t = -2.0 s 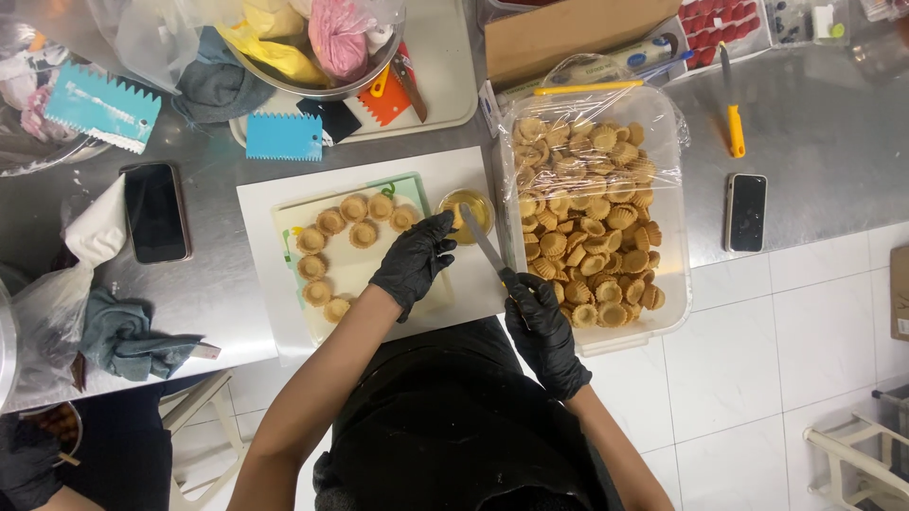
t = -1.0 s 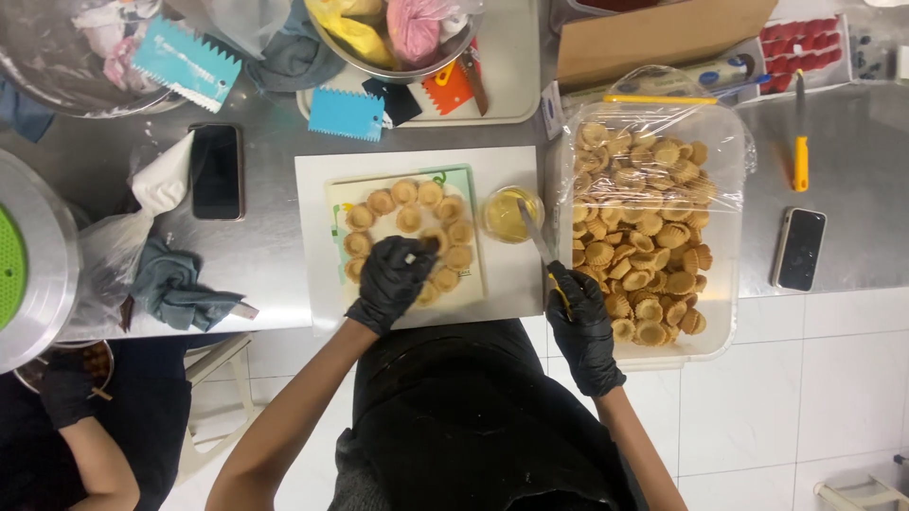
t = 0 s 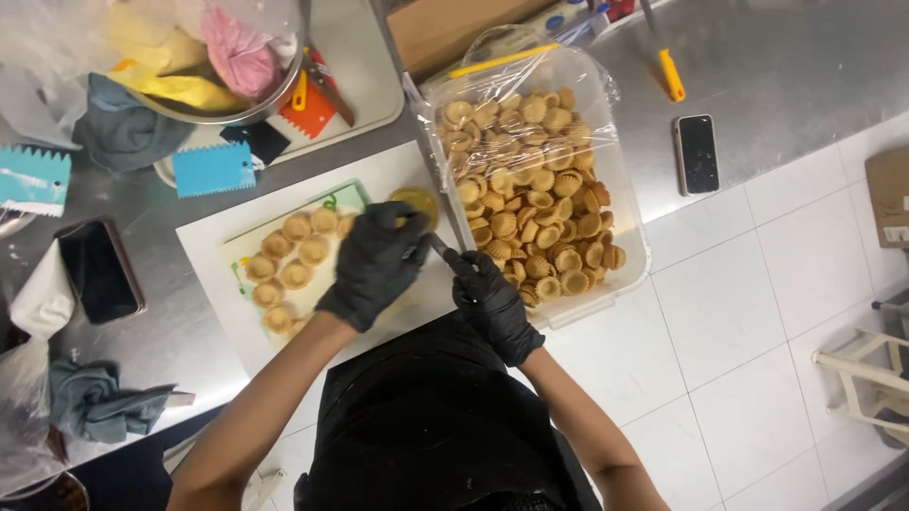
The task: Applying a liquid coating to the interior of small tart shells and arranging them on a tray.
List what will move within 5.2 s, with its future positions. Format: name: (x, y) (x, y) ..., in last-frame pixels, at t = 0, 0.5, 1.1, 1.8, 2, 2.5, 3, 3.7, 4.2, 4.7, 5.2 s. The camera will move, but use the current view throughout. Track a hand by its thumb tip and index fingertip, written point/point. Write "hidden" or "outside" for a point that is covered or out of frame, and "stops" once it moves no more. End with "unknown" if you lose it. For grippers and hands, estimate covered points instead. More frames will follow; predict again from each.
yellow-handled knife: (443, 251) (426, 240) (434, 236) (465, 228) (499, 266) (457, 250) (463, 255) (417, 235) (431, 239) stops
small tart shell: hidden hidden hidden (619, 194) (508, 223) (377, 220) (389, 242) (319, 286) hidden hidden hidden
left hand: (425, 242)/(425, 221) (530, 211)/(536, 204) (567, 173)/(563, 171) (617, 209)/(606, 196) (474, 255)/(475, 223) (358, 240)/(363, 229) (352, 258)/(359, 246) (315, 305)/(314, 298) (313, 294)/(282, 290) stops
right hand: (458, 290)/(449, 259) (458, 292)/(458, 271) (470, 292)/(471, 276) (482, 282)/(479, 267) (483, 264)/(472, 257) (458, 299)/(449, 267) (456, 300)/(436, 273) (382, 286)/(366, 261) (311, 278)/(288, 266) (322, 289)/(308, 264) (319, 289)/(312, 269)

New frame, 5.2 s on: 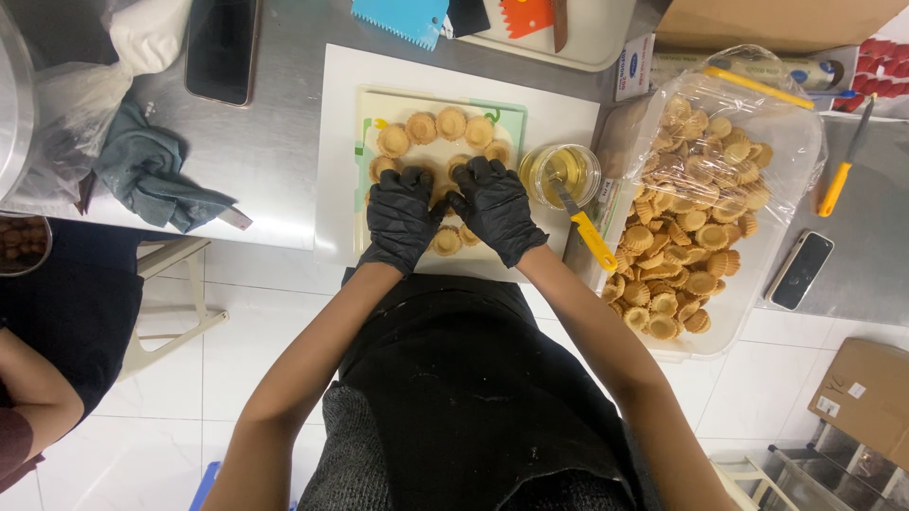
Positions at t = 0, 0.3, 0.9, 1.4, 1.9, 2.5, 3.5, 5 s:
small tart shell: (457, 168) (459, 165) (463, 169) (467, 172) (467, 172) (467, 172) (467, 172) (476, 178)
left hand: (447, 201)/(423, 184) (442, 197)/(423, 177) (446, 195)/(436, 174) (443, 201)/(433, 174) (388, 219)/(378, 191) (435, 238)/(409, 172) (399, 233)/(346, 163) (451, 210)/(448, 133)
right hand: (455, 200)/(461, 177) (464, 198)/(454, 170) (452, 200)/(460, 180) (501, 228)/(508, 202) (480, 231)/(492, 208) (500, 209)/(501, 184) (478, 180)/(472, 146) (496, 205)/(484, 183)

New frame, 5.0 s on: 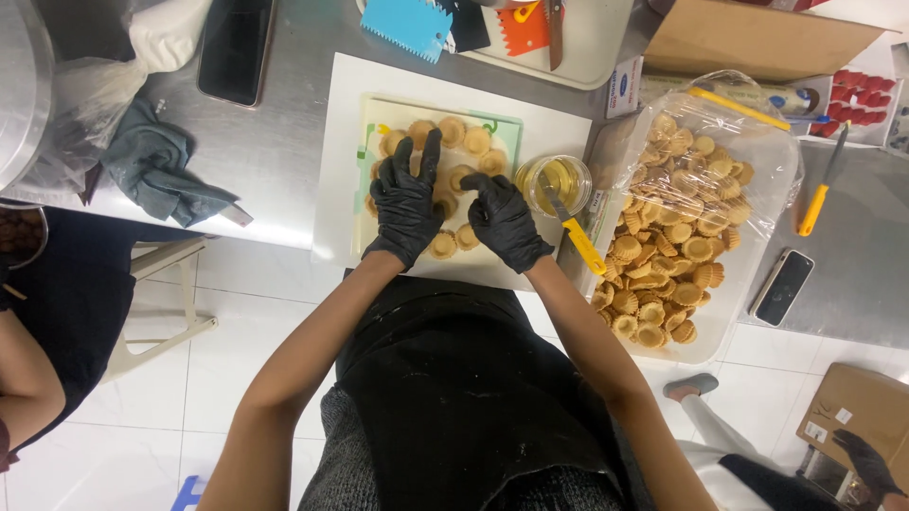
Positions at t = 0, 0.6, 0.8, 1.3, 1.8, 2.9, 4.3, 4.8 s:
small tart shell: (393, 142) (393, 142) (393, 142) (388, 142) (389, 137) (418, 197) stops
left hand: (437, 209)/(435, 133) (433, 200)/(434, 153) (433, 199)/(437, 150) (395, 155)/(372, 102) (384, 136)/(379, 115) (409, 189)/(434, 145) (409, 196)/(429, 145) (421, 196)/(423, 139)
right hand: (480, 204)/(469, 182) (456, 212)/(457, 181) (456, 211)/(457, 180) (480, 228)/(483, 202) (492, 241)/(498, 215) (455, 215)/(456, 176) (450, 204)/(442, 173) (450, 203)/(448, 173)

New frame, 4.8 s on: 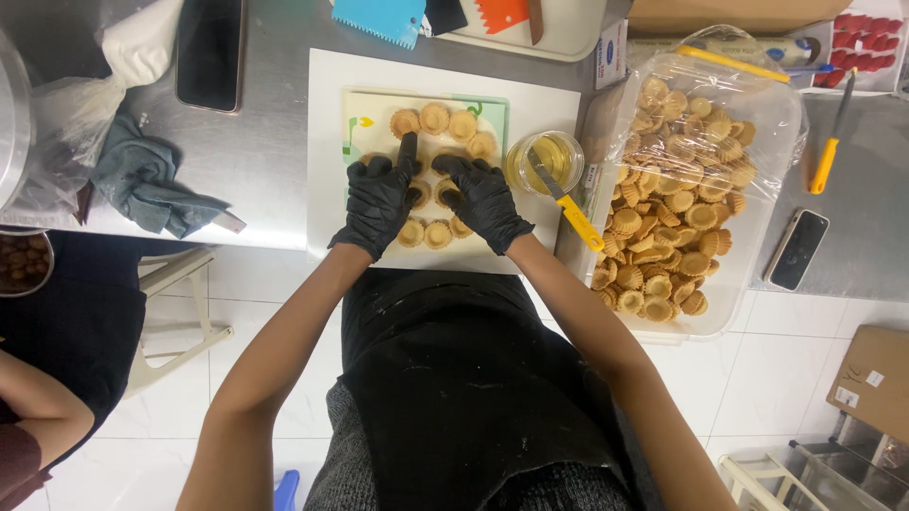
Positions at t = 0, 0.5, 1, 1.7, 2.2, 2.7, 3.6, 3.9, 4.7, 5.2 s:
left hand: (414, 193)/(410, 135) (395, 185)/(385, 136) (375, 170)/(305, 112) (372, 213)/(338, 153) (382, 197)/(343, 128) (379, 196)/(386, 132) (383, 215)/(376, 169) (392, 221)/(385, 170) (408, 236)/(383, 174) (411, 231)/(384, 169)
right hand: (445, 197)/(439, 167) (444, 176)/(435, 153) (404, 159)/(389, 138) (441, 145)/(427, 134) (439, 159)/(419, 140) (465, 165)/(447, 135) (495, 182)/(480, 146) (488, 175)/(473, 143) (457, 225)/(465, 200) (472, 220)/(478, 188)

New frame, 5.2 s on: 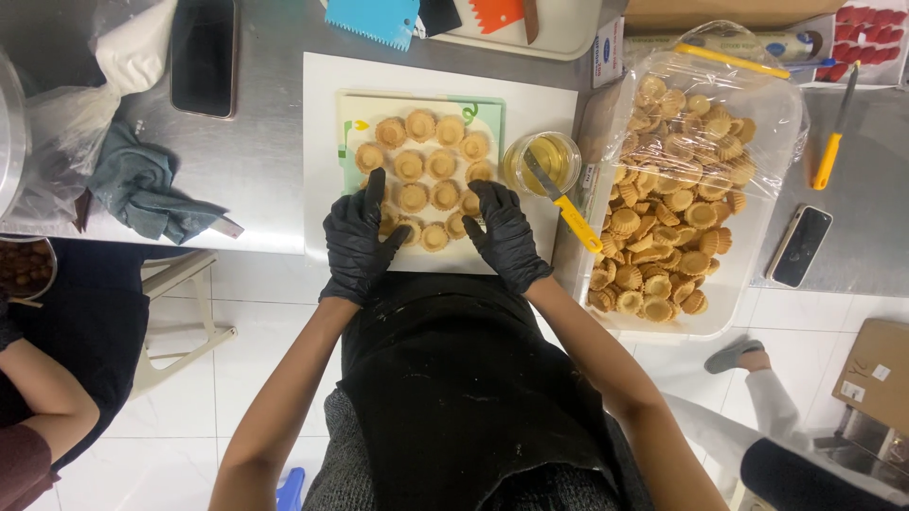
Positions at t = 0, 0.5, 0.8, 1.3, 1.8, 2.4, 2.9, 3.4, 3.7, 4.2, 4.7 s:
small tart shell: (391, 132) (391, 132) (391, 132) hidden hidden hidden (423, 125) (421, 123) (423, 124) (392, 144) (392, 144)
left hand: (406, 231)/(376, 170) (411, 228)/(375, 158) (402, 213)/(386, 124) (372, 163)/(400, 110) (362, 156)/(407, 116) (405, 139)/(438, 94) (415, 128)/(418, 76) (425, 129)/(410, 31) (431, 130)/(413, 35) (478, 154)/(493, 134) (496, 125)/(512, 105)
right hand: (467, 219)/(473, 187) (464, 223)/(470, 175) (483, 181)/(469, 148) (480, 179)/(460, 152) (460, 170)/(440, 136) (483, 228)/(477, 197) (485, 243)/(481, 215) (485, 243)/(482, 213) stops

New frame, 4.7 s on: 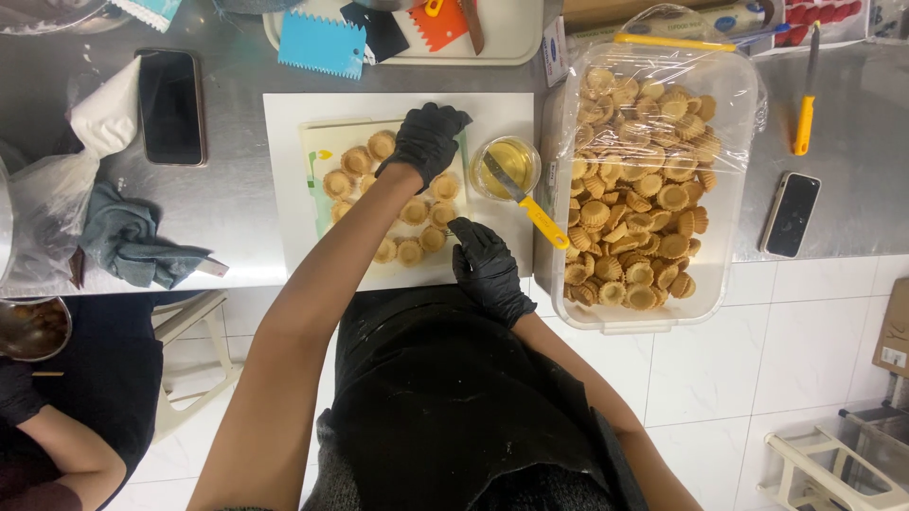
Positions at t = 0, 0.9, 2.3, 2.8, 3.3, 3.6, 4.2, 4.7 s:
grey-blue cloth: hidden hidden outside outside outside outside outside (475, 52)
left hand: (452, 137)/(464, 116) (455, 143)/(463, 126) (177, 277)/(161, 273) (218, 174)/(193, 171) (281, 17)/outside outside outside (458, 81)/(430, 26)
right hand: (459, 251)/(452, 223) (451, 256)/(445, 229) (431, 276)/(417, 258) (440, 270)/(429, 248) (496, 288)/(494, 266) (481, 282)/(475, 259) (443, 240)/(426, 223) (474, 53)/(481, 10)

